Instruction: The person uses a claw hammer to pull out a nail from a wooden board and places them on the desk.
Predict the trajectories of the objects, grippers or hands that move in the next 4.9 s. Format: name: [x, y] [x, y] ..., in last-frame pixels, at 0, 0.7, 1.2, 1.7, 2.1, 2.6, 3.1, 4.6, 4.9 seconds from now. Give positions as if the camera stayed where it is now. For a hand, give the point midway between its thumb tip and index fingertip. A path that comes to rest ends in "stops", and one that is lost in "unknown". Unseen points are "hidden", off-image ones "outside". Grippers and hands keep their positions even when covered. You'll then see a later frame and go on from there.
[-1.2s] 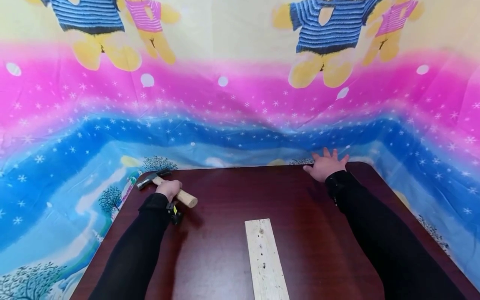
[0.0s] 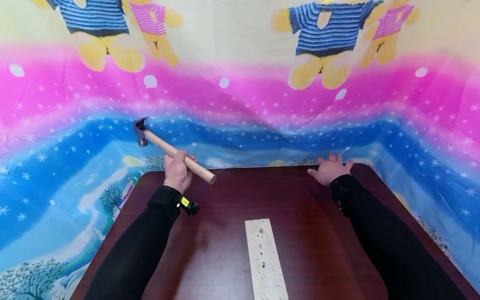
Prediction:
claw hammer with wooden handle: [175, 154] [159, 113] [213, 119] [252, 147] [260, 152] [271, 153] [279, 157] [285, 165] [267, 178]
left hand: [182, 149] [176, 125] [207, 130] [250, 144] [257, 152] [264, 151] [270, 155] [259, 238] [260, 230]
right hand: [314, 164] [316, 164] [330, 145] [333, 105] [296, 119] [273, 145] [281, 168] [283, 175] [270, 192]

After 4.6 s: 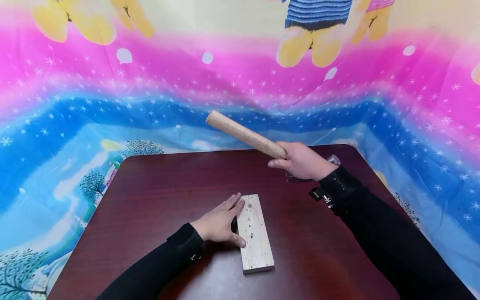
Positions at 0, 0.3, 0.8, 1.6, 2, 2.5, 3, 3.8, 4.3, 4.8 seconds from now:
claw hammer with wooden handle: [271, 149] [254, 164] [235, 185] [228, 187] [226, 185] [233, 178] [229, 180] [225, 180] [231, 180] [248, 173]
left hand: [246, 222] [247, 215] [247, 217] [251, 214] [252, 214] [251, 212] [251, 214] [251, 223] [250, 216] [250, 217]
right hand: [269, 160] [257, 177] [238, 196] [232, 198] [231, 197] [236, 195] [229, 193] [193, 181] [199, 177] [225, 163]

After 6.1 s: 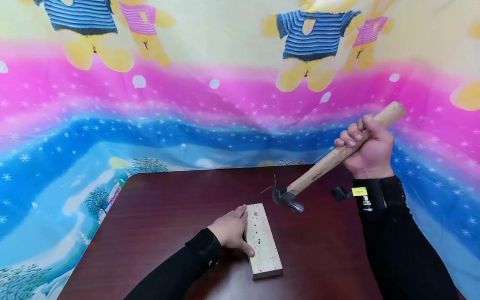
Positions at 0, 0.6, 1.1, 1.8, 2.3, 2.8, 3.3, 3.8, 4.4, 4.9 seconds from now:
claw hammer with wooden handle: [335, 157] [359, 151] [357, 155] [353, 158] [344, 165] [335, 177] [344, 169] [342, 168] stops
thin metal nail: [266, 189] [273, 185] [275, 190] [276, 199] [271, 203] [266, 185] [196, 179] [144, 203] [129, 236] hidden
left hand: [251, 233] [252, 208] [268, 189] [273, 197] [270, 203] [262, 186] [199, 182] [147, 209] [128, 240] [127, 245]
right hand: [366, 126] [402, 116] [397, 119] [390, 122] [377, 131] [348, 147] [357, 139] [354, 141] [351, 141] [348, 144]

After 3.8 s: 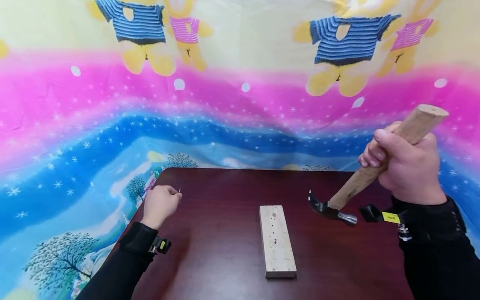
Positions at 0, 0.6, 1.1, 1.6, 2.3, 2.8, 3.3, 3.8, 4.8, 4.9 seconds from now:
claw hammer with wooden handle: [370, 171] [366, 172] [367, 173] [366, 176] [366, 178] [364, 178] [363, 179] [363, 179] [349, 180] [340, 182]
thin metal nail: [179, 191] [164, 220] hidden hidden hidden hidden hidden hidden [164, 227] [164, 227]
left hand: [180, 198] [162, 224] [161, 228] [160, 228] [161, 234] [160, 235] [169, 207] [217, 195] [267, 232] unknown
right hand: [384, 144] [381, 144] [378, 147] [374, 149] [375, 152] [372, 152] [372, 153] [371, 154] [347, 156] [335, 158]

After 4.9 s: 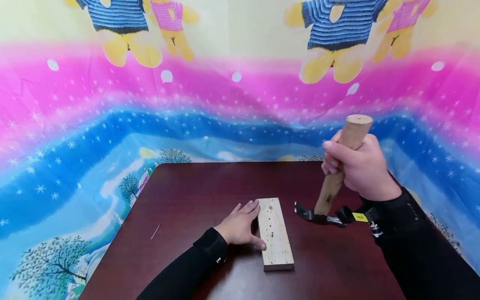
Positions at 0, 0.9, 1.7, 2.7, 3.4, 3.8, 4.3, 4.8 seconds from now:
claw hammer with wooden handle: [335, 176] [261, 202] [244, 203] [244, 199] [258, 193] [275, 187] [306, 183] [349, 160]
thin metal nail: [272, 233] [272, 233] hidden hidden hidden [268, 227] [271, 223] [270, 200]
right hand: [330, 151] [233, 198] [206, 203] [210, 194] [233, 185] [257, 175] [304, 158] [382, 131]

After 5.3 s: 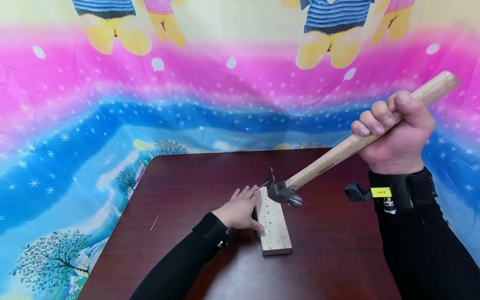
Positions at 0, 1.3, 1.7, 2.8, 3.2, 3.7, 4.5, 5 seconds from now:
claw hammer with wooden handle: [357, 142] [351, 155] [352, 156] [344, 163] [346, 163] [349, 163] [345, 166] [344, 170]
thin metal nail: [263, 185] [268, 191] [238, 185] hidden hidden hidden [164, 231] [164, 231]
left hand: [263, 208] [264, 192] [237, 187] [159, 224] [158, 225] [163, 214] [272, 172] [314, 179]
right hand: [399, 110] [387, 128] [384, 130] [373, 139] [376, 140] [380, 140] [369, 142] [363, 144]

